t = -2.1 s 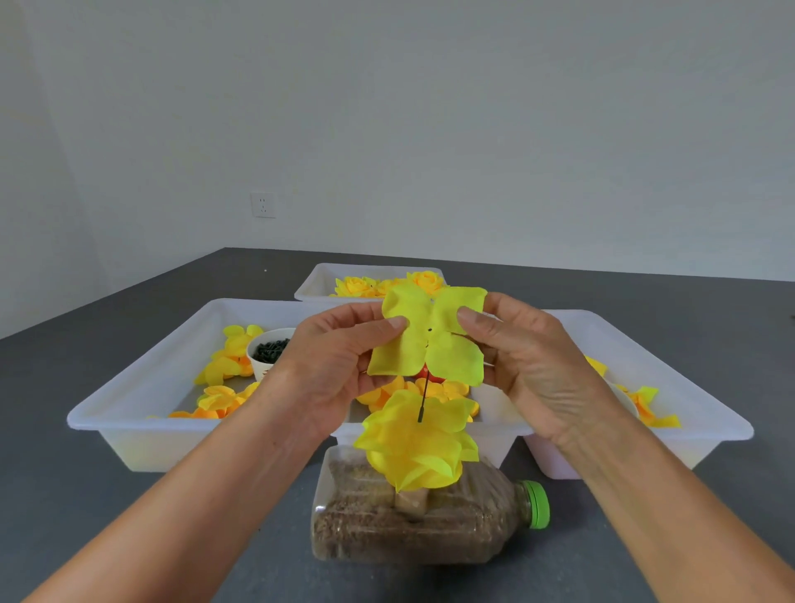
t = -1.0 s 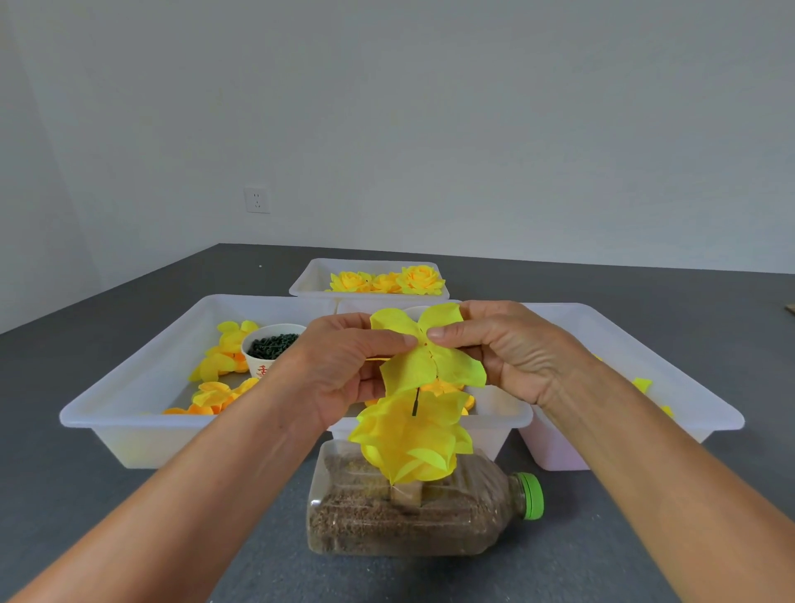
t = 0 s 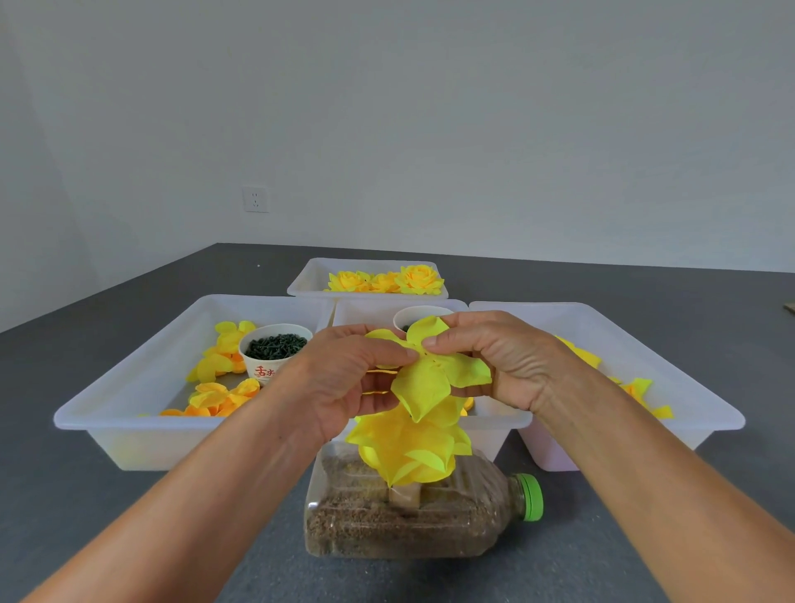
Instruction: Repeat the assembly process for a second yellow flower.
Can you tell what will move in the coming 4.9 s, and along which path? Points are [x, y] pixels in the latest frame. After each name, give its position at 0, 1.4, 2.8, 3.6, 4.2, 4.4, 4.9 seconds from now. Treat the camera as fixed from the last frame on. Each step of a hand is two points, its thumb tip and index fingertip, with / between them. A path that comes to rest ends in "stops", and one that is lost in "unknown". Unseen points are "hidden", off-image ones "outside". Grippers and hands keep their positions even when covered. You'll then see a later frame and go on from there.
yellow four-lobed petal layer: [426, 359] [424, 368] [418, 393] [415, 404] [415, 407] [415, 412] [414, 424]
left hand: [419, 356]/[420, 339] [420, 365]/[419, 347] [405, 376]/[397, 356] [402, 385]/[395, 362] [408, 385]/[397, 351] [442, 396]/[420, 382] [412, 419]/[413, 410]
right hand: [415, 347]/[402, 335] [420, 360]/[403, 347] [439, 396]/[436, 361] [440, 417]/[435, 364] [439, 412]/[428, 398] [435, 406]/[425, 398] [408, 417]/[409, 414]

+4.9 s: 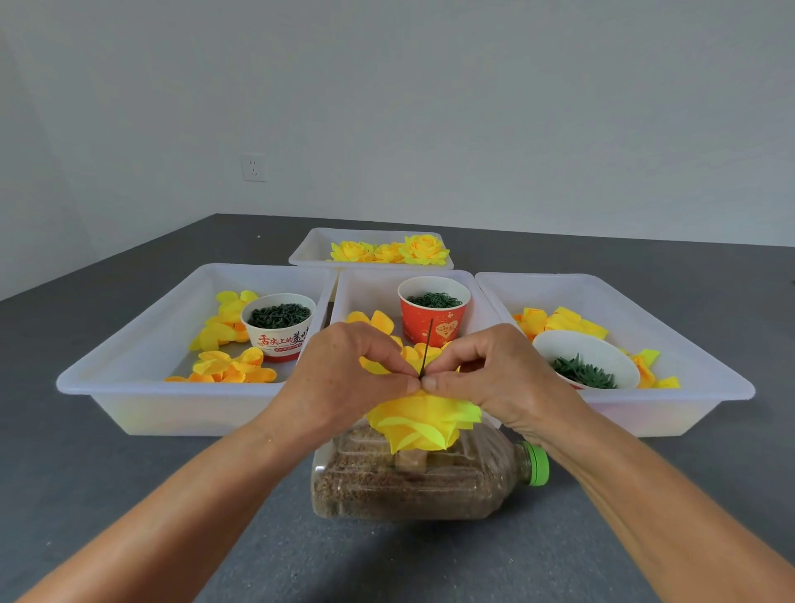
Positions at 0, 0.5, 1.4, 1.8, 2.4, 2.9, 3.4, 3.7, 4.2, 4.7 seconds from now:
green star-shaped calyx: hidden hidden hidden hidden hidden [571, 329] [569, 319] [470, 301] [426, 322] [427, 331]
right hand: [415, 383]/[417, 380] [411, 382]/[417, 384] [538, 334]/[537, 338] [572, 367]/[577, 368] [569, 360]/[573, 361] [574, 351]/[584, 345] [567, 326]/[566, 316] [467, 303]/[472, 298] [430, 322]/[426, 312] [436, 332]/[425, 313]

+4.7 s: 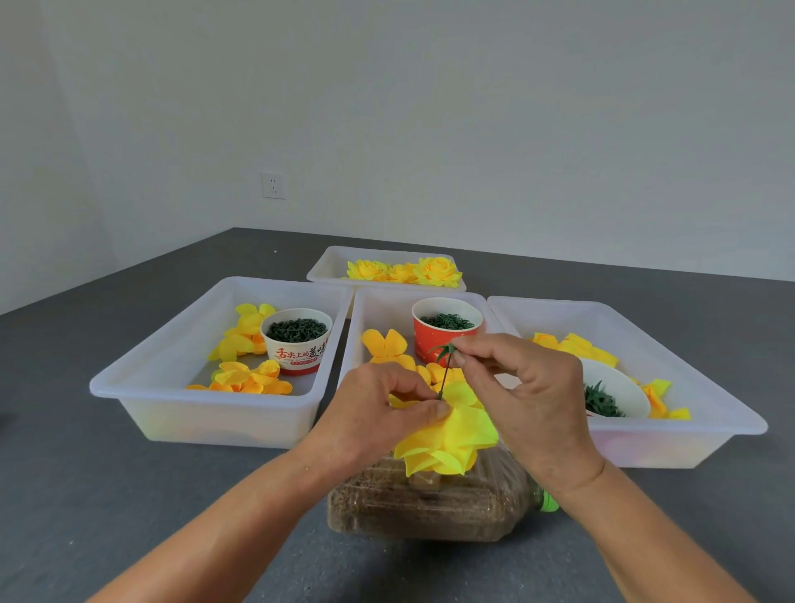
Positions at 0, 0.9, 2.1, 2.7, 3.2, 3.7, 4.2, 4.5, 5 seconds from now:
green star-shaped calyx: [448, 352] [438, 395] [440, 399] stops
left hand: [449, 405]/[448, 408] [446, 400]/[443, 408] [433, 386]/[438, 380] [434, 386]/[440, 382] [433, 399]/[437, 399] [427, 392]/[434, 385] [428, 402]/[433, 397] [429, 401]/[432, 397] [442, 412]/[438, 402]
right hand: [457, 353]/[447, 335] [449, 389]/[446, 389] [428, 395]/[437, 394] [439, 398]/[440, 391] [426, 409]/[425, 396] [430, 409]/[432, 399] [426, 412]/[431, 412] [424, 410]/[429, 413] [434, 408]/[432, 405]

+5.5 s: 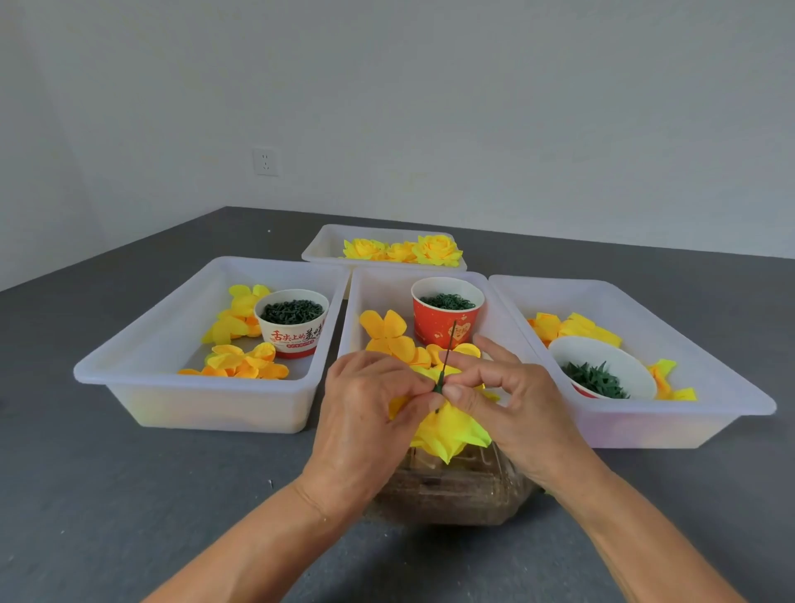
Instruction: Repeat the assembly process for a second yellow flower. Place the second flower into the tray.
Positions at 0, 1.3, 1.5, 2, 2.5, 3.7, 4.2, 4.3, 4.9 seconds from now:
yellow fabric rose: [445, 420] [431, 414] [430, 415] [425, 410] [432, 396] [441, 366] [445, 352] [453, 339] [499, 287]
green star-shaped calyx: [440, 387] hidden hidden [434, 390] [443, 379] [455, 345] [460, 332] [465, 318] hidden
left hand: [441, 399]/[437, 392] [420, 381]/[425, 379] [420, 379]/[425, 377] [397, 434]/[395, 417] [436, 431]/[397, 380] [460, 436]/[432, 390] [453, 404]/[449, 396] [453, 406]/[450, 403] [454, 392]/[457, 392]
right hand: [439, 394]/[439, 398] [419, 382]/[435, 383] [419, 380]/[432, 391] [425, 379]/[434, 392] [441, 357]/[448, 372] [449, 324]/[459, 344] [454, 305]/[459, 323] [457, 293]/[463, 312] [501, 286]/[505, 291]

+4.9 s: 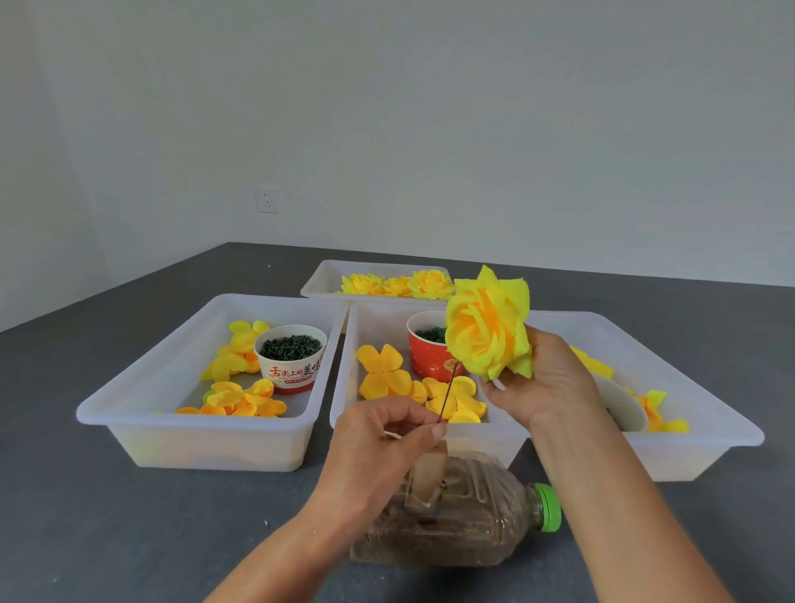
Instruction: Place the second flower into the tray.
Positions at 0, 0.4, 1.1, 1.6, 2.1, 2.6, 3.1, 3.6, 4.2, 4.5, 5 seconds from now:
yellow fabric rose: [488, 324] [457, 320] [427, 293] [440, 301] [448, 299] [434, 313] [445, 303] [438, 309] stops
left hand: [447, 428]/[450, 428] [439, 308]/[428, 307] [416, 272]/[412, 273] [412, 285]/[411, 290] [396, 276]/[401, 277] [410, 297]/[405, 302] [421, 302]/[416, 310] [419, 327]/[420, 325] [403, 300]/[410, 278] [429, 312]/[431, 306] [420, 291]/[418, 294]
right hand: [491, 323]/[494, 328] [446, 326]/[433, 323] [420, 313]/[426, 306] [435, 318]/[439, 309] [439, 319]/[446, 309] [429, 330]/[427, 317] [438, 318]/[444, 311] [436, 320]/[439, 310] stops

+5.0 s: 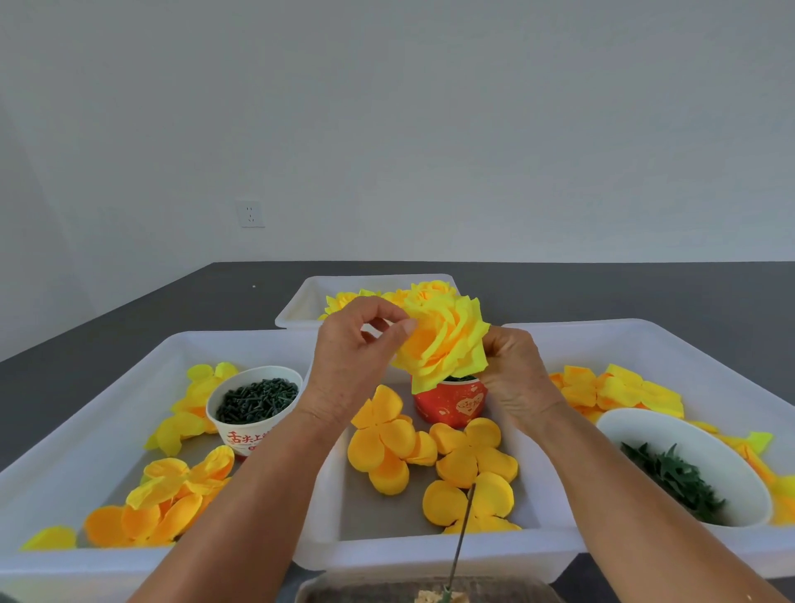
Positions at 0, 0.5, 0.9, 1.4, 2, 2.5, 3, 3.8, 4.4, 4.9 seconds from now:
yellow fabric rose: [442, 339] [436, 353] [436, 359] [443, 327] [443, 329] [446, 343] [445, 345] [452, 323] stops
left hand: [414, 320]/[411, 325] [414, 341]/[411, 340] [407, 343]/[419, 337] [378, 305]/[392, 293] [393, 316]/[401, 303] [428, 332]/[426, 332] [421, 332]/[422, 330] [419, 326]/[417, 333] [421, 321]/[414, 331] [411, 324]/[417, 320]
right hand: [442, 355]/[441, 350] [436, 361]/[426, 348] [430, 370]/[423, 357] [440, 358]/[434, 350] [436, 359]/[433, 354] [436, 368]/[430, 355] [431, 372]/[430, 356] [438, 358]/[442, 347] [433, 356]/[440, 347] [433, 359]/[451, 342]

